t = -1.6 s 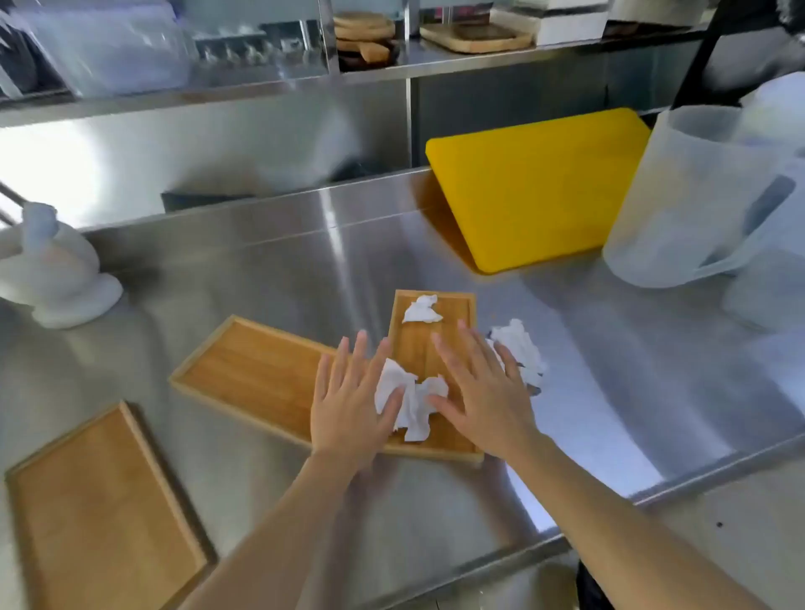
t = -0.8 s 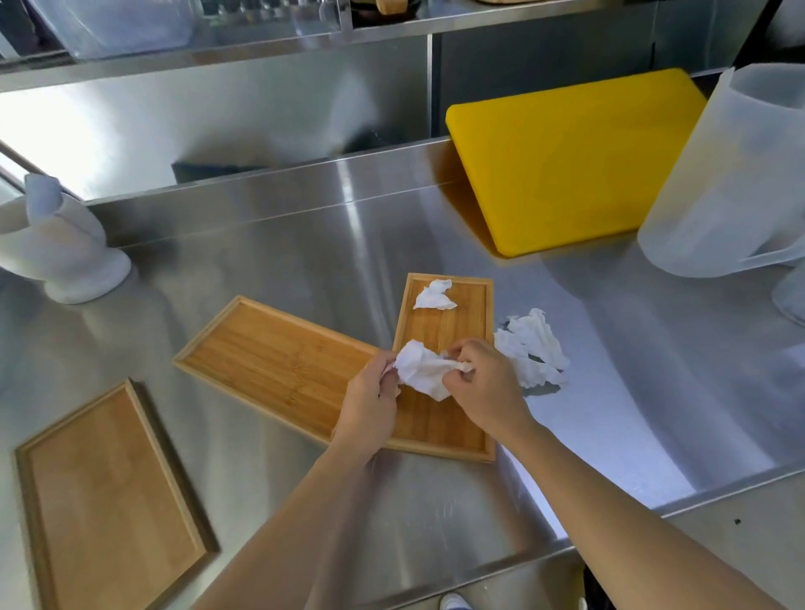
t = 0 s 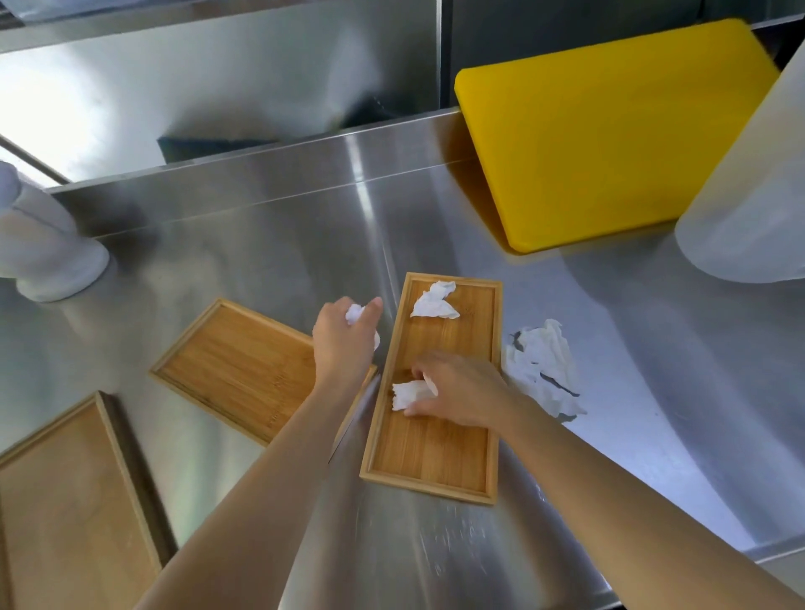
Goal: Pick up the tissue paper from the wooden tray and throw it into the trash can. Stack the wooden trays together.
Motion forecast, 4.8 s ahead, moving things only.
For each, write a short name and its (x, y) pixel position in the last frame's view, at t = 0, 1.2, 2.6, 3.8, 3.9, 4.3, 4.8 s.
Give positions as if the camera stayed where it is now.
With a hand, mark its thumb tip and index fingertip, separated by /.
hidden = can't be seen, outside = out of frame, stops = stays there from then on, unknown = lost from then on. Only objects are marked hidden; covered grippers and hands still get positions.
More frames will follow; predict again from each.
crumpled white tissues: (410, 394) (543, 367) outside outside stops
left hand: (372, 294)/(364, 309) (543, 362)/(521, 333) outside outside outside outside outside
right hand: (399, 400)/(408, 368) (541, 333)/(569, 331) outside outside outside outside outside

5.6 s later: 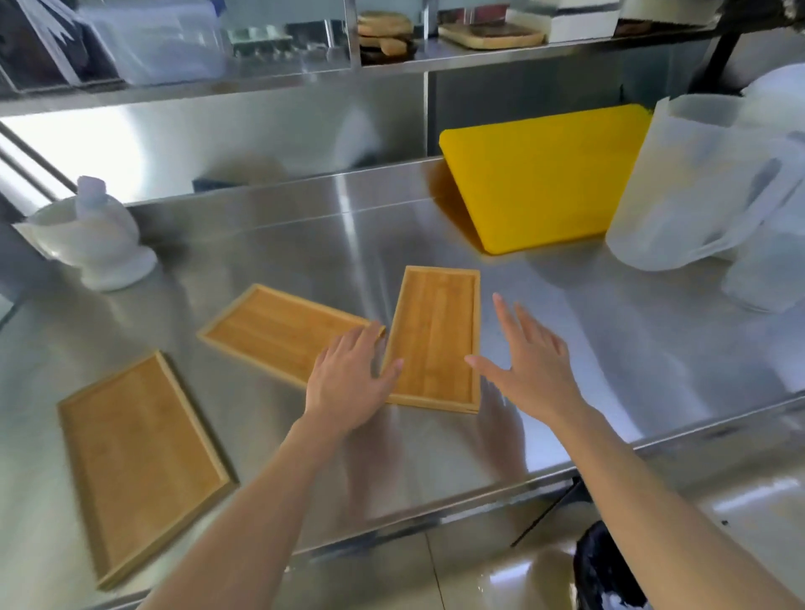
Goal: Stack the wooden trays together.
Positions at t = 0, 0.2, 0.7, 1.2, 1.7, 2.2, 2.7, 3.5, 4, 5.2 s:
rectangular wooden tray: (435, 336) (435, 336) (436, 340) (403, 321) (195, 346) (92, 446) (96, 455) (93, 455) (86, 437) (86, 437)
rectangular wooden tray: (287, 333) (287, 333) (287, 333) (287, 333) (287, 333) (287, 333) (287, 333) (287, 333) (295, 341) (236, 343)
left hand: (399, 357)/(378, 321) (421, 389)/(388, 342) (399, 360)/(374, 360) (362, 331)/(367, 350) (147, 378)/(158, 401) (51, 500)/(68, 516) (67, 503)/(76, 527) (69, 506)/(71, 528) (260, 373)/(253, 374) (186, 381)/(180, 376)
right hand: (465, 350)/(496, 289) (443, 365)/(485, 326) (458, 358)/(480, 355) (451, 335)/(448, 347) (257, 357)/(268, 379) (174, 426)/(188, 446) (183, 427)/(204, 439) (172, 434)/(207, 434) (316, 328)/(334, 304) (289, 321)/(304, 336)

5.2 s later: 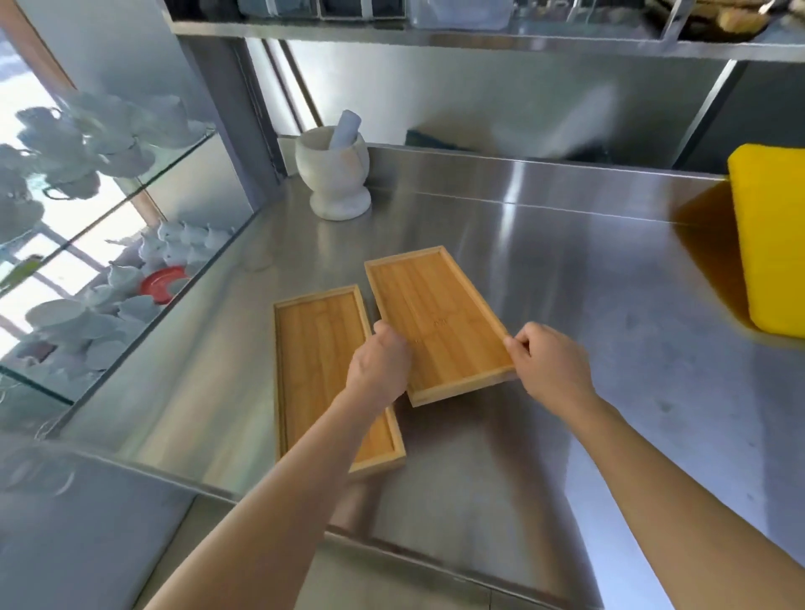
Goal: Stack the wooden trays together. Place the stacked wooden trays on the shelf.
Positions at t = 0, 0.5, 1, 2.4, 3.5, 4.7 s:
rectangular wooden tray: (327, 367) (327, 367) (327, 367) (332, 482) (340, 480) (492, 414)
rectangular wooden tray: (435, 321) (327, 346) (313, 373) (316, 380) (326, 376) (489, 302)
rectangular wooden tray: (345, 480) (345, 480) (345, 480) (345, 480) (351, 483) (482, 419)
left hand: (393, 345)/(384, 335) (294, 370)/(282, 373) (276, 394)/(266, 406) (278, 398)/(301, 413) (287, 404)/(303, 417) (436, 327)/(445, 326)
right hand: (511, 329)/(519, 350) (402, 366)/(412, 386) (386, 399)/(398, 420) (368, 393)/(392, 384) (385, 398)/(377, 398) (538, 346)/(517, 335)

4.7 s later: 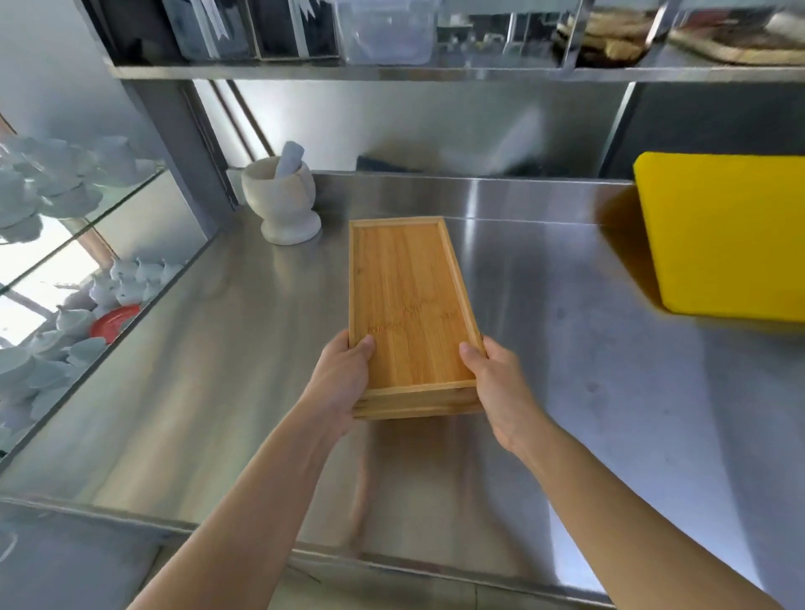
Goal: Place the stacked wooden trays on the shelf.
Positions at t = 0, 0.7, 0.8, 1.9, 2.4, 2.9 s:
rectangular wooden tray: (416, 402) (465, 120) (471, 102) (494, 62) stops
rectangular wooden tray: (409, 302) (480, 25) (480, 14) (494, 28) stops
rectangular wooden tray: (416, 413) (462, 133) (468, 113) (493, 72) stops
left hand: (368, 331)/(379, 331) (435, 54)/(440, 73) (438, 43)/(443, 63) (474, 29)/(478, 38) (488, 70)/(476, 35) (482, 66)/(472, 37)
right hand: (460, 339)/(445, 332) (528, 53)/(514, 57) (529, 34)/(514, 42) (523, 40)/(529, 42) (508, 46)/(521, 32) (507, 69)/(520, 47)

